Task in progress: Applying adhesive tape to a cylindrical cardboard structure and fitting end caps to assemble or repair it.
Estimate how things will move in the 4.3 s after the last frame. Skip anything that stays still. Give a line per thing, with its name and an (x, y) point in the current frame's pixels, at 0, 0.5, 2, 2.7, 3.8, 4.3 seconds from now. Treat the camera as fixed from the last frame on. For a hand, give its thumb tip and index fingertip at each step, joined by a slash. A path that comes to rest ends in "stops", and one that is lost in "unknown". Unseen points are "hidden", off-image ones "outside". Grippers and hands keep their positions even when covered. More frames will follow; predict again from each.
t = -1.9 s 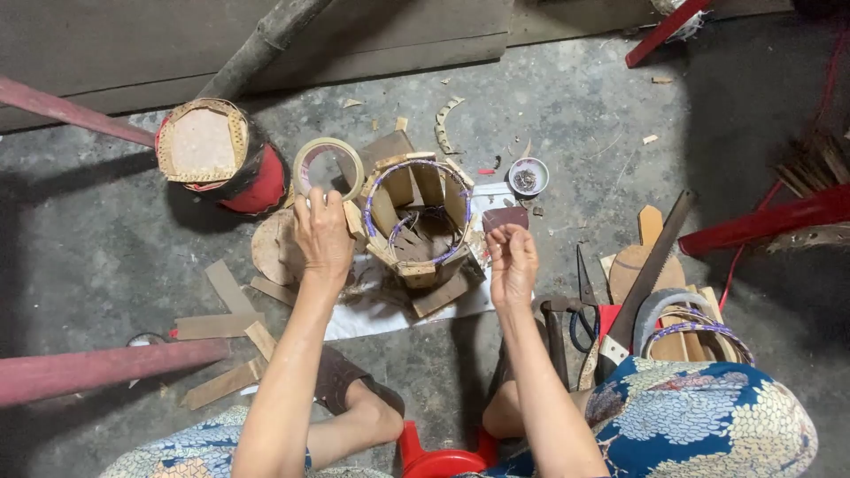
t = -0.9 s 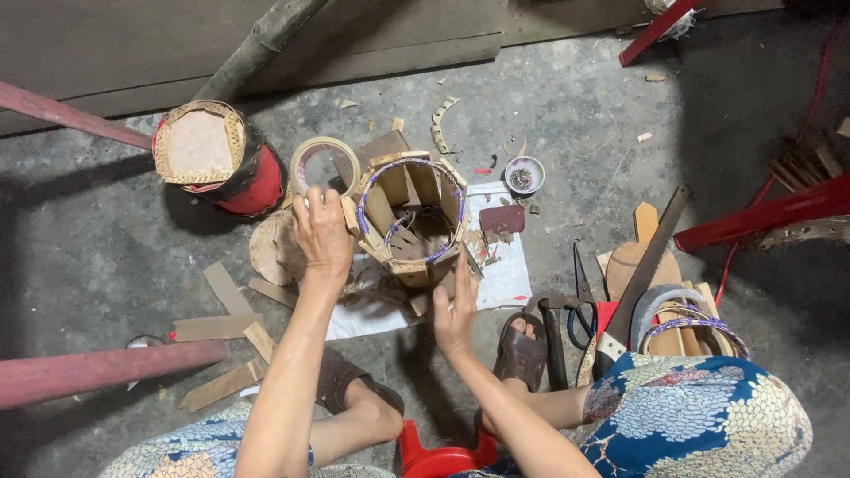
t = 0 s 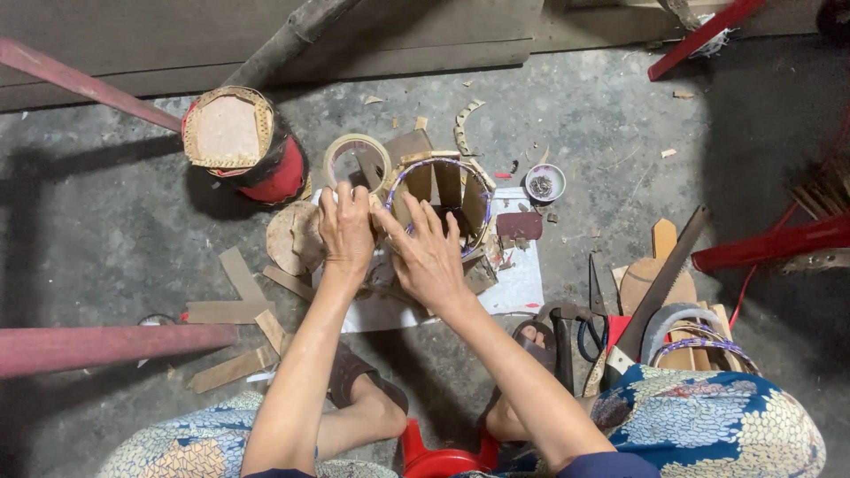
roll of clear adhesive tape: (357, 165) (354, 165) (334, 236) (362, 280) (394, 289) (390, 284)
left hand: (368, 205)/(358, 202) (362, 208)/(357, 203) (313, 267)/(320, 259) (332, 301)/(345, 301) (369, 305)/(371, 303) (361, 300)/(371, 303)
right hand: (396, 254)/(375, 205) (397, 255)/(374, 210) (397, 248)/(377, 212) (397, 249)/(384, 210) (397, 230)/(403, 183) (406, 290)/(417, 288)

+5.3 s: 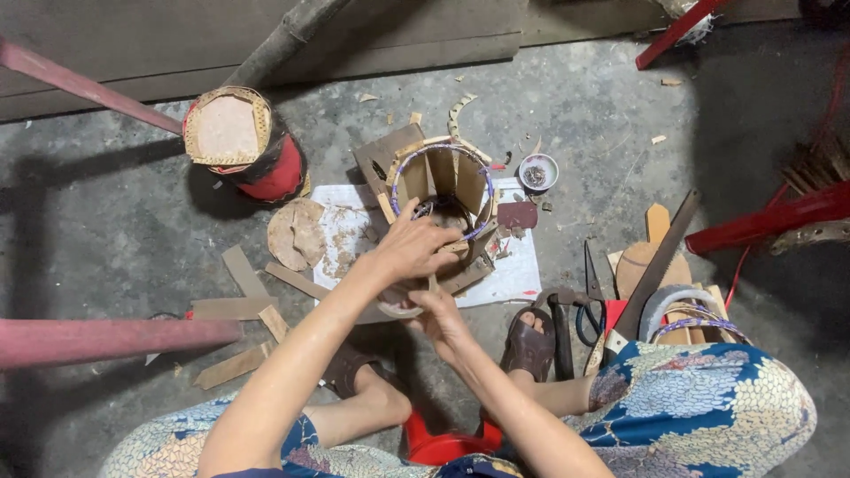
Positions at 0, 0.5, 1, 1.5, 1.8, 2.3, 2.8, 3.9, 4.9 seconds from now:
roll of clear adhesive tape: (404, 292) (453, 306) (489, 296) (484, 291) (481, 292) (481, 294) (497, 289) (534, 223) (521, 185)
left hand: (458, 260)/(455, 246) (447, 253)/(450, 242) (455, 254)/(454, 243) (448, 265)/(445, 242) (443, 260)/(442, 235) (438, 260)/(453, 232) (469, 253)/(462, 230) (462, 243)/(441, 247) (470, 243)/(447, 236)
right hand: (408, 294)/(411, 290) (449, 324)/(450, 325) (488, 316)/(494, 316) (488, 302)/(491, 306) (483, 302)/(488, 304) (479, 313)/(486, 313) (500, 308)/(506, 310) (543, 225)/(548, 240) (525, 184)/(530, 198)

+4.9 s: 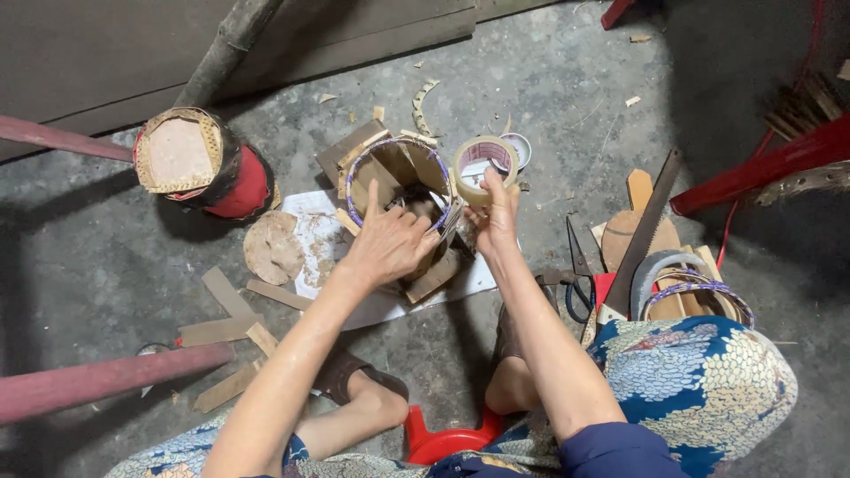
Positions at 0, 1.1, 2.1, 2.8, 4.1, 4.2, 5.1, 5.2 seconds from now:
roll of clear adhesive tape: (485, 169) (487, 167) (491, 172) (465, 171) (468, 177) (466, 177) (490, 190) (492, 189)
slatted cardboard cylinder with purple hoops: (398, 194) (398, 201) (402, 205) (385, 201) (387, 196) (382, 198) (400, 200) (404, 199)
left hand: (437, 238)/(415, 232) (423, 256)/(429, 234) (416, 281)/(406, 271) (389, 278)/(377, 267) (392, 272)/(368, 276) (343, 253)/(328, 251) (365, 208)/(342, 192) (347, 208)/(341, 193)
right hand: (487, 167)/(498, 181) (508, 162)/(501, 183) (510, 170)/(496, 178) (488, 166)/(477, 188) (479, 184)/(462, 185) (479, 184)/(461, 184) (499, 197)/(480, 185) (500, 198)/(482, 185)

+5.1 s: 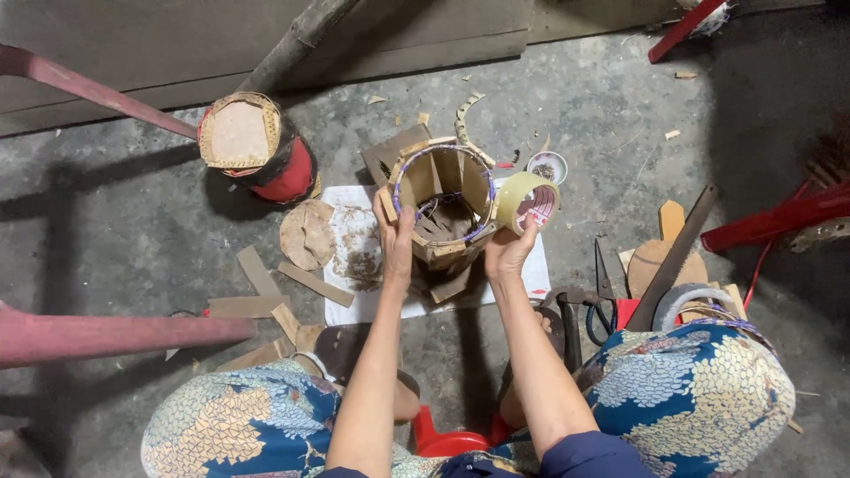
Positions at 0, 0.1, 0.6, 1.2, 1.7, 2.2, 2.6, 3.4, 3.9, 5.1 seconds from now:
left hand: (411, 205)/(388, 188) (394, 203)/(387, 189) (402, 267)/(409, 269) (493, 242)/(470, 204) (494, 241)/(473, 236) (495, 228)/(476, 237) (497, 230)/(475, 238) (499, 228)/(503, 190) (513, 210)/(502, 186) (507, 192)/(498, 187)
right hand: (536, 211)/(517, 198) (537, 212)/(520, 198) (533, 213)/(512, 200) (533, 210)/(508, 204) (558, 190)/(537, 207) (560, 192)/(537, 207) (559, 192)/(539, 210) (543, 219)/(524, 225) (539, 218)/(518, 219) (606, 314)/(616, 311)

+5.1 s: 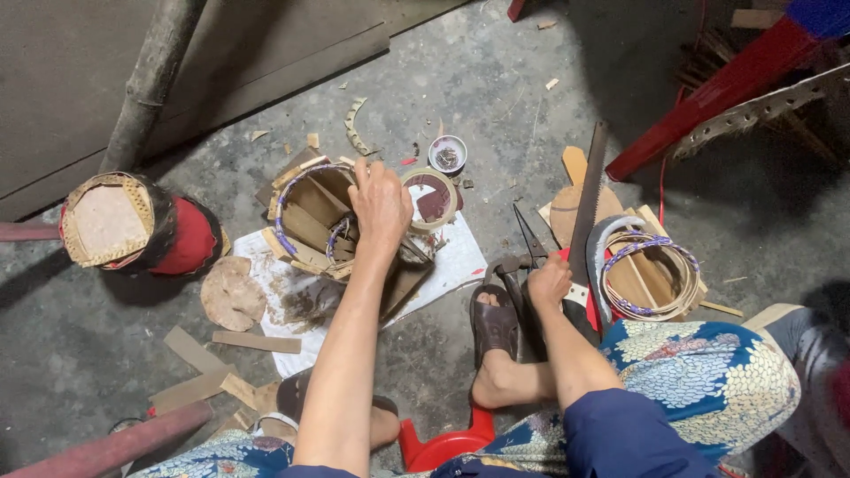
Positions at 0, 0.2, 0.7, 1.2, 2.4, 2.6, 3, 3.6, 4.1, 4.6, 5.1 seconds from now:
large blue-handled scissors: (538, 252) (536, 253) (525, 257) (529, 253) (514, 240) (517, 242) (544, 194) (486, 219) (470, 222) (467, 229) (468, 235)
right hand: (543, 270)/(551, 264) (544, 274)/(546, 269) (526, 282)/(531, 278) (540, 269)/(552, 255) (530, 259)/(536, 246) (536, 255)/(543, 249) (564, 205)/(577, 183) (533, 219)/(530, 196) (515, 215)/(507, 203) (512, 220)/(509, 214) (510, 220)/(506, 224)

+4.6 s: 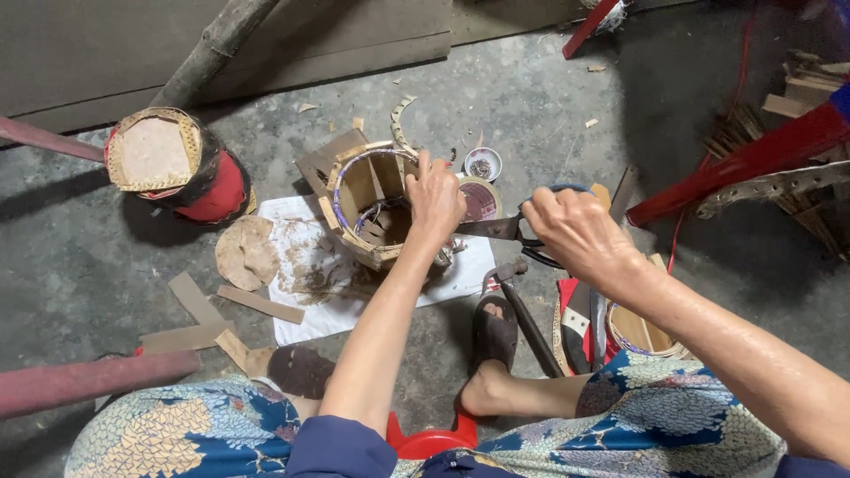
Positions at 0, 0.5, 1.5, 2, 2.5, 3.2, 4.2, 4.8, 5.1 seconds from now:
roll of clear adhesive tape: (475, 203) (475, 203) (475, 203) (475, 203) (475, 203) (471, 203) (454, 238) (526, 228) (524, 229)
large blue-handled scissors: (513, 230) (516, 235) (521, 238) (536, 280) (539, 246) hidden (543, 262) stops
left hand: (452, 192)/(449, 190) (452, 193)/(448, 190) (449, 191)/(445, 188) (439, 185)/(437, 183) (445, 188)/(440, 186) (449, 192)/(443, 191) (441, 227)/(456, 215) (437, 233)/(443, 228) (439, 242)/(439, 228)
right hand: (551, 233)/(552, 226) (552, 231)/(549, 234) (560, 235)/(555, 242) (563, 291)/(574, 281) (536, 257)/(562, 253) (463, 234)/(480, 202) (450, 222)/(450, 222) (532, 210)/(532, 216) (534, 221)/(533, 215)

